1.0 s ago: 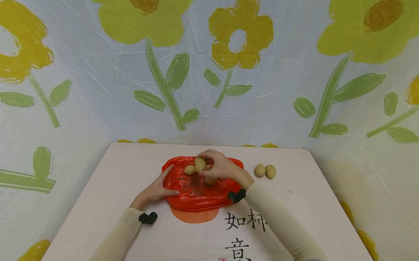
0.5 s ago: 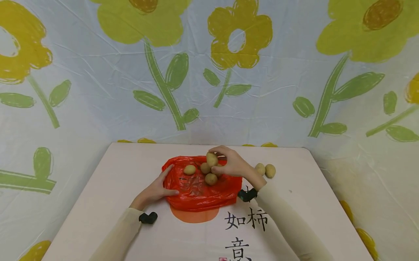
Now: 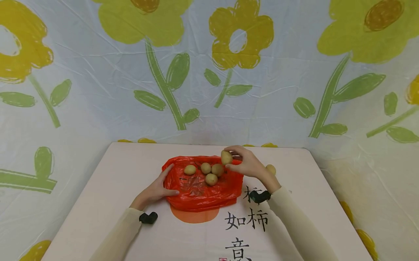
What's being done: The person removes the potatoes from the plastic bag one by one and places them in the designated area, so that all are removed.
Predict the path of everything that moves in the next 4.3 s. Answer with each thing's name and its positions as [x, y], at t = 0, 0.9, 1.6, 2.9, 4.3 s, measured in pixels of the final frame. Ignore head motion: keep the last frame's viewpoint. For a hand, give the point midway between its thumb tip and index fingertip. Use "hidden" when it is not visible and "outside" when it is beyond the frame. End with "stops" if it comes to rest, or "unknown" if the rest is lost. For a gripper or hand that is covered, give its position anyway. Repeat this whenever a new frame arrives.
small yellow potato: [226, 157] [238, 160] [255, 162] [282, 167] [280, 172]
right hand: [226, 159] [238, 161] [255, 162] [283, 167] [281, 173]

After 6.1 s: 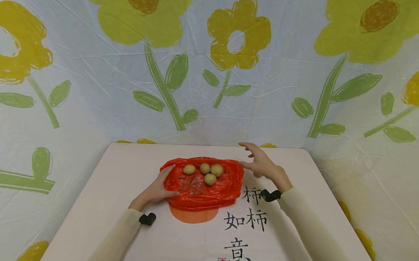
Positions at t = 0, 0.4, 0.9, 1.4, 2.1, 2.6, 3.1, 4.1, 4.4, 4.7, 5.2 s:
small yellow potato: [189, 169] [189, 169] [189, 169] [189, 169] [189, 169] [186, 175] [185, 177] [185, 179] [186, 176] [189, 173] [196, 170]
right hand: [240, 154] [226, 154] [212, 156] [200, 159] [185, 167] [185, 175] [184, 177] [183, 180] [185, 177] [188, 174] [195, 170]

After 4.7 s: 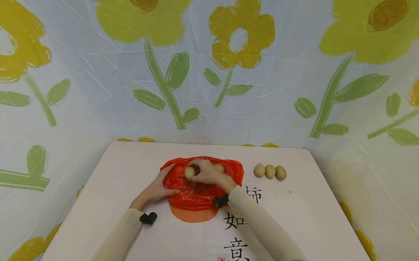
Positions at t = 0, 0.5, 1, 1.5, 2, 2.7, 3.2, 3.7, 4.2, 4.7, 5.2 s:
small yellow potato: [190, 173] [197, 169] [206, 164] [219, 165] [229, 165] [247, 164] [254, 166] [257, 172] [257, 177] [257, 180] [257, 182]
right hand: [189, 174] [196, 170] [206, 165] [219, 166] [229, 165] [247, 165] [254, 166] [257, 173] [257, 179] [258, 180] [258, 182]

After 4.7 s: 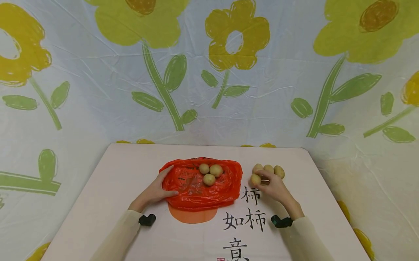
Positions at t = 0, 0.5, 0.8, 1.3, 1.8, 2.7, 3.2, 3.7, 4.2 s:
right hand: [256, 180] [256, 182] [255, 184] [255, 185] [257, 182] [246, 166] [236, 163] [222, 162] [208, 166]

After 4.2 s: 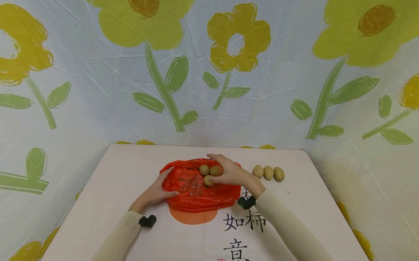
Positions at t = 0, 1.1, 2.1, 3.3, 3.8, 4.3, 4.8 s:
small yellow potato: [204, 170] [203, 169] [204, 169] [194, 175] [194, 173] [197, 170] [203, 167]
right hand: [208, 167] [200, 167] [202, 170] [191, 177] [192, 175] [196, 172] [202, 168]

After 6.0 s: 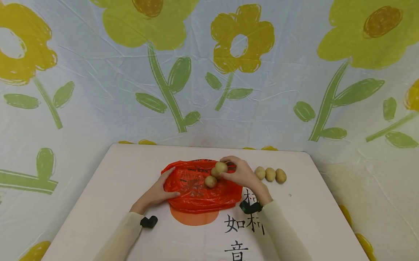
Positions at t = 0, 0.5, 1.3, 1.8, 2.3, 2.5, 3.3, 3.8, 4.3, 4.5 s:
small yellow potato: [221, 167] [232, 171] [247, 172] [255, 175] [260, 178] [263, 182] [267, 185] stops
right hand: [221, 169] [232, 172] [248, 173] [255, 177] [261, 180] [264, 182] [269, 185] stops

